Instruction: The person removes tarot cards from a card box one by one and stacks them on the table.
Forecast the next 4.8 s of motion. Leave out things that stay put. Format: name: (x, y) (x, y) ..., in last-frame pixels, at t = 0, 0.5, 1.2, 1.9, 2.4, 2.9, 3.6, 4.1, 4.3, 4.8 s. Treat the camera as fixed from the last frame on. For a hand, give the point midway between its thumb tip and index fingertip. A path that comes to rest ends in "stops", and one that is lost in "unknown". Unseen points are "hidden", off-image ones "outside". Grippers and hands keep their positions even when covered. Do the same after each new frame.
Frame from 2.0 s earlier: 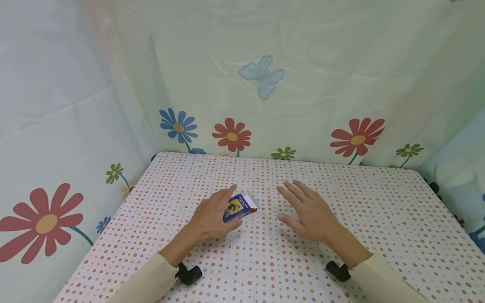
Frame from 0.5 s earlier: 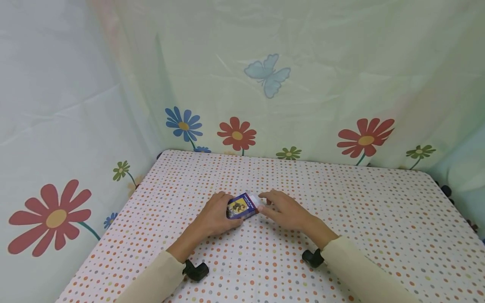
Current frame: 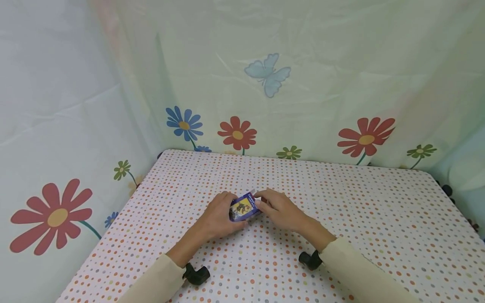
purple tarot card box: (243, 208) (245, 211) (240, 221) (238, 229) (237, 233) (238, 233) (237, 232) stops
left hand: (253, 211) (254, 214) (252, 223) (249, 230) stops
right hand: (265, 199) (266, 197) (272, 210) (267, 223) (268, 229) (270, 229) (270, 229) (273, 223) (273, 221) (277, 217)

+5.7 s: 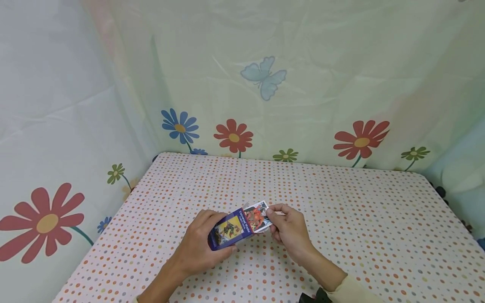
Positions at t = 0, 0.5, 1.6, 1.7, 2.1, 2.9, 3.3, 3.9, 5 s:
tarot card with red-robed figure: (255, 219) (260, 215) (277, 217) (279, 217) (280, 218) (277, 224) (276, 224) (276, 223) (273, 226)
right hand: (278, 212) (286, 209) (297, 203) (298, 202) (298, 200) (293, 207) stops

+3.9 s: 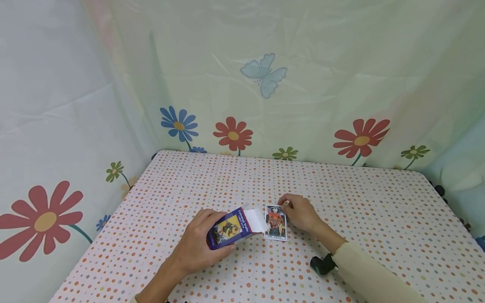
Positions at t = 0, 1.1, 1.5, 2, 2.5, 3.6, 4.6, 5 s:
right hand: (290, 205) (291, 204) (292, 203) (291, 203) (284, 207) (281, 208) (278, 211) (276, 210)

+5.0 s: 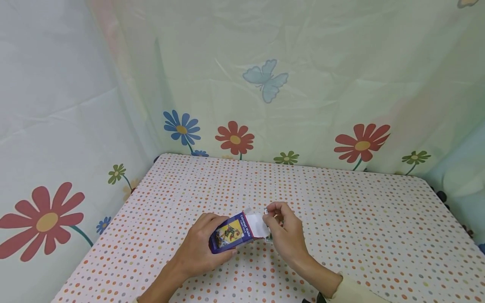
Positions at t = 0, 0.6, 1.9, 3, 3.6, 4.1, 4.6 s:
right hand: (277, 213) (272, 213) (261, 224) (262, 229) (264, 229) (265, 230) (271, 226)

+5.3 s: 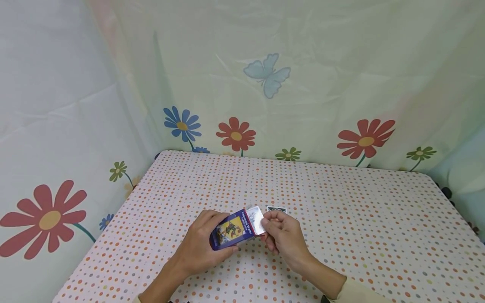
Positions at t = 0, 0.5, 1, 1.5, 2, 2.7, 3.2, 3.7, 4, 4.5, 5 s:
white tarot card with red heart: (256, 221) (257, 219) (258, 217) (260, 216) (266, 215) (272, 214) (276, 214) (277, 217) (277, 221) stops
right hand: (274, 221) (280, 216) (284, 212) (285, 208) (290, 206) (293, 203) (294, 201) (293, 202) stops

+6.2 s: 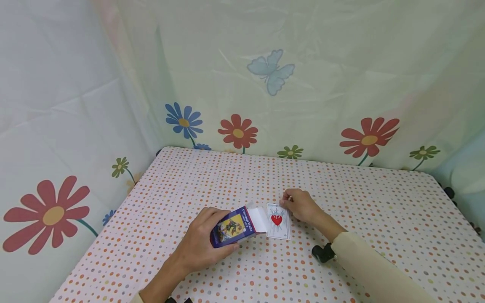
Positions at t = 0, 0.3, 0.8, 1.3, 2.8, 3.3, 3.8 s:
right hand: (293, 203) (293, 204) (294, 202) (294, 200) (280, 202) (275, 205) (271, 209)

